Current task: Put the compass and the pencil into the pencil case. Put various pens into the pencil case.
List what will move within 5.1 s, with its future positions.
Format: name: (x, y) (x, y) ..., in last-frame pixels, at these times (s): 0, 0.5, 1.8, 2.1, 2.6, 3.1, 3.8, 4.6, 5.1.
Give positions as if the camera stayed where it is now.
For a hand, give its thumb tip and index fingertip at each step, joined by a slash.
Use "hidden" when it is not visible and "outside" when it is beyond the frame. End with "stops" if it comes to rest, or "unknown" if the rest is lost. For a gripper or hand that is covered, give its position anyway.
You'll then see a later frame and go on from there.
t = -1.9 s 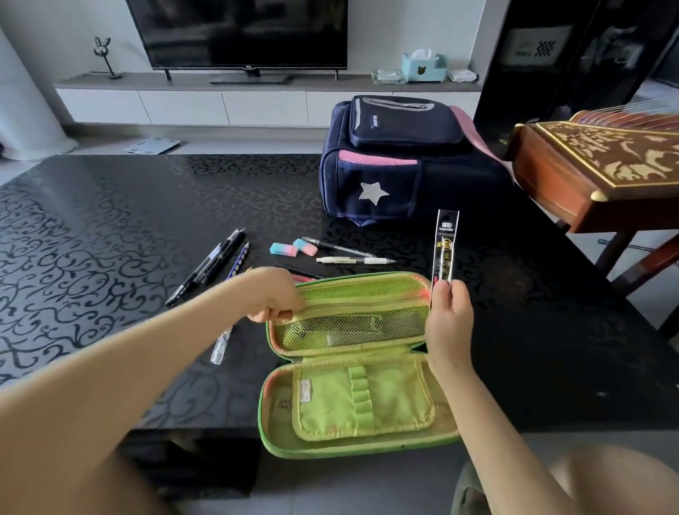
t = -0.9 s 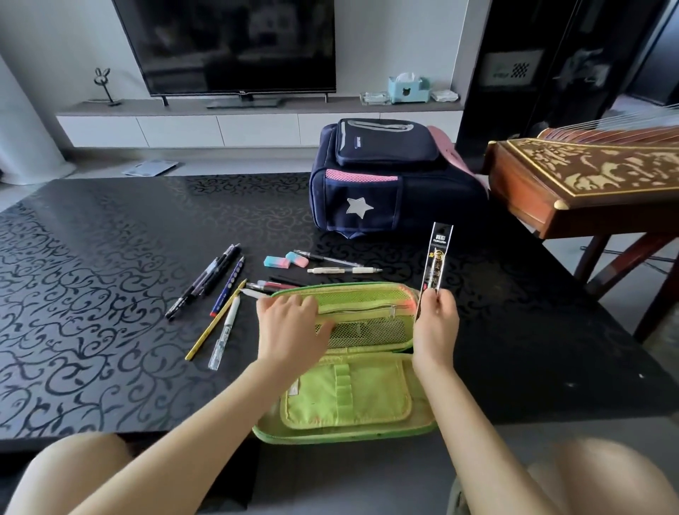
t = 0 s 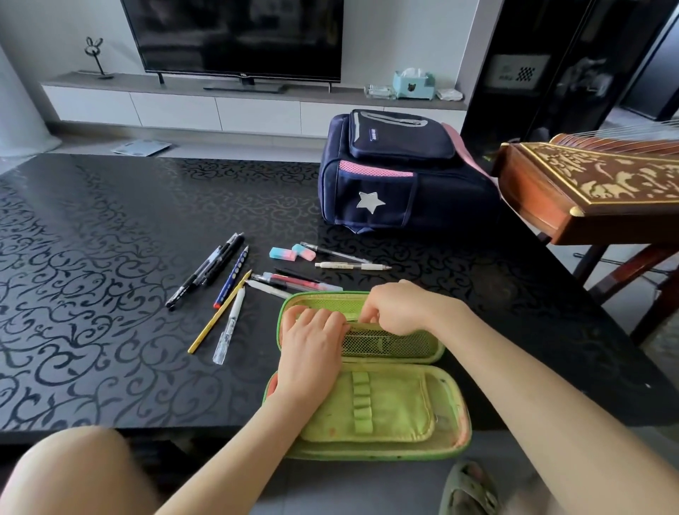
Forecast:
green pencil case: (363, 374) (364, 377) (378, 370) (378, 369) (378, 369) (373, 367) (377, 364) (378, 371) (378, 371)
cream white pen: (351, 265) (351, 265) (351, 265) (351, 265) (339, 284) (316, 377) (377, 373) (364, 374) (364, 374)
left hand: (342, 320)/(335, 336) (358, 309)/(357, 309) (287, 292)/(284, 304) (286, 269)/(290, 276) (307, 288)/(303, 262) (285, 371)/(292, 368) (367, 374)/(365, 363) (230, 316)/(217, 326) (204, 307)/(211, 302)
right hand: (388, 308)/(352, 320) (424, 315)/(417, 313) (436, 300)/(438, 289) (384, 263)/(393, 257) (376, 287)/(378, 290) (418, 362)/(410, 343) (412, 376)/(407, 366) (309, 312)/(305, 315) (279, 282)/(276, 290)

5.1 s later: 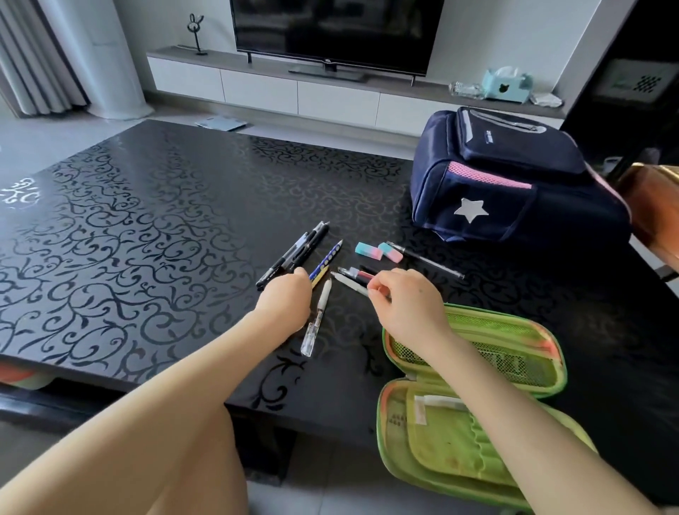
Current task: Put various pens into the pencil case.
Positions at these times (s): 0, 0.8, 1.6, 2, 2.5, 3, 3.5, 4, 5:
green pencil case: (477, 401) (475, 397) (473, 394) (467, 393) (472, 397) (470, 393) (468, 392) (466, 390) (469, 398)
yellow pencil: (308, 287) (410, 411) (465, 416) (460, 414) (453, 410) stops
blue dotted pencil: (324, 263) (324, 263) (324, 263) (324, 263) (324, 263) (321, 266) (389, 403) (412, 414) (459, 423)
red pen with frosted cap: (362, 275) (362, 275) (362, 275) (362, 275) (362, 275) (362, 275) (362, 275) (362, 275) (386, 284)
left hand: (293, 293)/(299, 289) (365, 419)/(400, 418) (469, 416)/(473, 416) (408, 413)/(411, 387) (378, 358)/(375, 351) (300, 280)/(297, 275) (348, 405)/(348, 405) (341, 435)/(370, 426) (316, 284)/(323, 292)
right hand: (376, 283)/(370, 290) (549, 416)/(531, 412) (545, 432)/(540, 424) (532, 431)/(528, 426) (541, 417)/(523, 408) (476, 360)/(469, 354) (533, 433)/(519, 420) (537, 438)/(521, 422) (402, 284)/(397, 272)

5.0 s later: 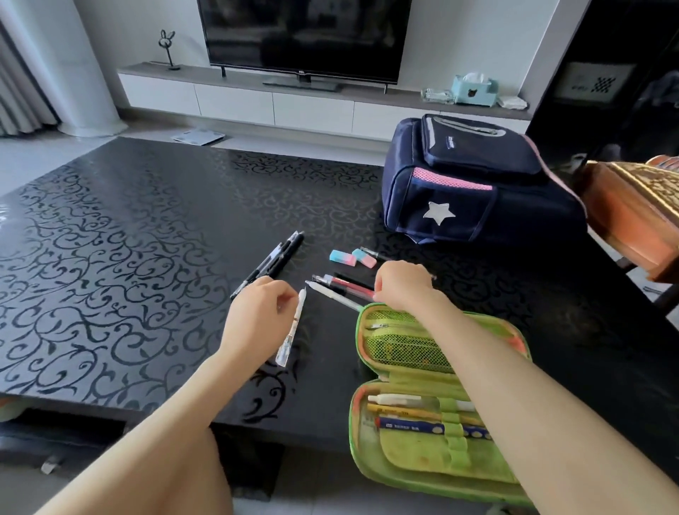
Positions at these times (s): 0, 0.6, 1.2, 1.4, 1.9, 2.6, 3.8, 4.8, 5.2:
green pencil case: (440, 395) (440, 395) (438, 390) (439, 391) (441, 391) (448, 399) (444, 390) (437, 379) (416, 368)
red pen with frosted cap: (361, 290) (351, 277) (385, 419) (395, 427) (404, 429) (391, 398) stops
black gel pen with clear barrel: (256, 271) (256, 271) (256, 271) (256, 271) (256, 271) (256, 271) (370, 422) (446, 436) (418, 418)
left hand: (288, 295)/(295, 301) (356, 299)/(373, 301) (383, 424)/(376, 418) (375, 430)/(387, 427) (387, 434)/(402, 439) (375, 365)/(373, 352) (325, 419)/(327, 412) (403, 429)/(404, 420) (338, 342)/(336, 336)
right hand: (376, 289)/(371, 277) (357, 326)/(355, 330) (498, 436)/(499, 431) (498, 434)/(499, 430) (499, 431)/(497, 428) (477, 395)/(473, 393) (535, 407)/(534, 400) (527, 394)/(513, 378) (454, 321)/(453, 320)

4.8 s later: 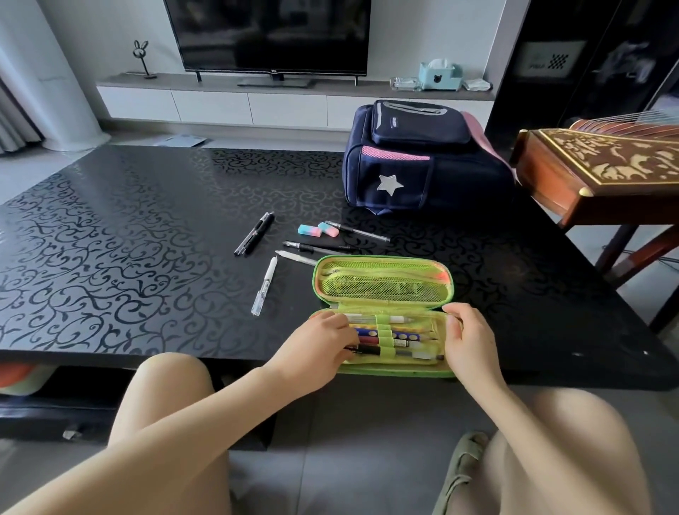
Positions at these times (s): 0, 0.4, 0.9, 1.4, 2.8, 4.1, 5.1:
green pencil case: (384, 314) (365, 306) stops
black gel pen with clear barrel: (387, 351) (366, 341) (366, 341) (366, 341) hidden hidden hidden
white pen with red tip: (297, 257) (297, 257) (299, 259) (268, 240) (336, 348) (360, 351) (360, 351)
slim black pens: (319, 247) (319, 247) (314, 246) (315, 242) (344, 336) (349, 331) (349, 331)
white pen with clear cap: (264, 286) (264, 286) (264, 286) (264, 286) (264, 286) (279, 255) (349, 322)
clear pen with black cap: (358, 230) (358, 230) (358, 230) (358, 230) (358, 230) (364, 209) (346, 311)
left hand: (351, 347)/(353, 342) (299, 289)/(298, 286) (298, 255)/(299, 252) (248, 235)/(250, 236) (310, 329)/(313, 327) (277, 269)/(271, 270) (300, 312)/(303, 313)
right hand: (452, 316)/(443, 307) (393, 265)/(394, 266) (322, 252)/(330, 252) (327, 248)/(333, 248) (347, 334)/(346, 320) (386, 218)/(386, 223) (366, 306)/(369, 309)

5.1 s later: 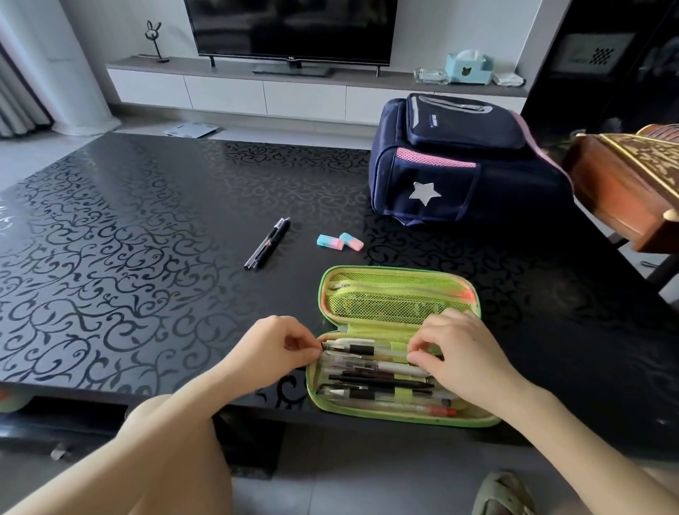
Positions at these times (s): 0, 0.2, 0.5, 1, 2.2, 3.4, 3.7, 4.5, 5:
pair of black pens: (267, 243) (267, 243) (270, 241) (277, 251) (369, 367) (385, 384) stops
blue and pink eraser: (330, 242) (330, 242) (330, 242) (330, 242) (330, 242) (331, 242) (330, 244) (450, 320) (460, 339)
blue and pink eraser: (351, 241) (351, 241) (351, 241) (351, 241) (351, 241) (351, 241) (351, 242) (480, 369) (476, 371)
left hand: (321, 350)/(324, 351) (288, 306)/(289, 310) (270, 254)/(245, 246) (256, 274)/(255, 278) (361, 385)/(351, 373) (322, 247)/(327, 231) (335, 240)/(325, 239) (468, 318)/(435, 345) (498, 389)/(483, 368)
right hand: (401, 347)/(405, 350) (402, 318)/(404, 328) (357, 291)/(359, 301) (385, 301)/(383, 309) (415, 350)/(408, 345) (366, 241)/(369, 239) (357, 238)/(360, 236) (466, 369)/(495, 382) (530, 357)/(530, 379)

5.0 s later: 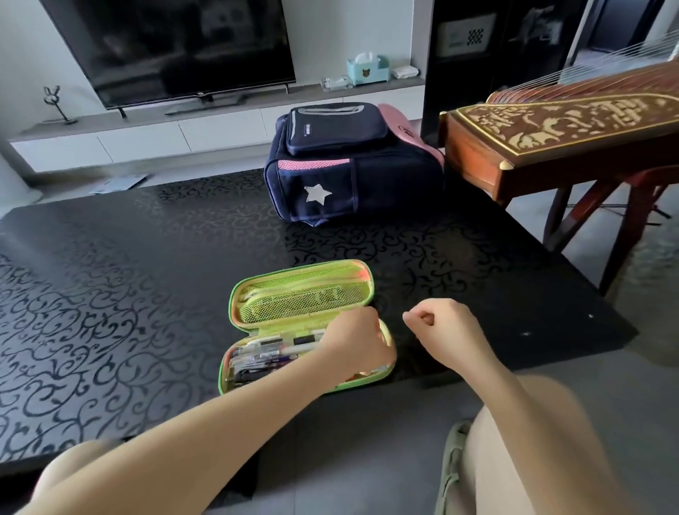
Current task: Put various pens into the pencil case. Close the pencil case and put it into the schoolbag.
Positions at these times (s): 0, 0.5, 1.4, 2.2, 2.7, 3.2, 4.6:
green pencil case: (306, 327) (306, 327) (282, 303) (267, 319) (269, 318) (268, 331) (253, 358)
blue and pink eraser: (356, 313) (371, 326) (346, 306) hidden hidden hidden hidden
left hand: (384, 346)/(376, 332) (386, 321)/(364, 318) (233, 275)/(238, 261) (229, 355)/(228, 331) (218, 290)/(240, 300) (222, 301)/(213, 329) (254, 390)/(260, 432)
right hand: (407, 311)/(413, 329) (399, 310)/(403, 327) (357, 294)/(357, 302) (268, 364)/(256, 282) (250, 364)/(249, 299) (256, 376)/(247, 312) (263, 390)/(227, 334)

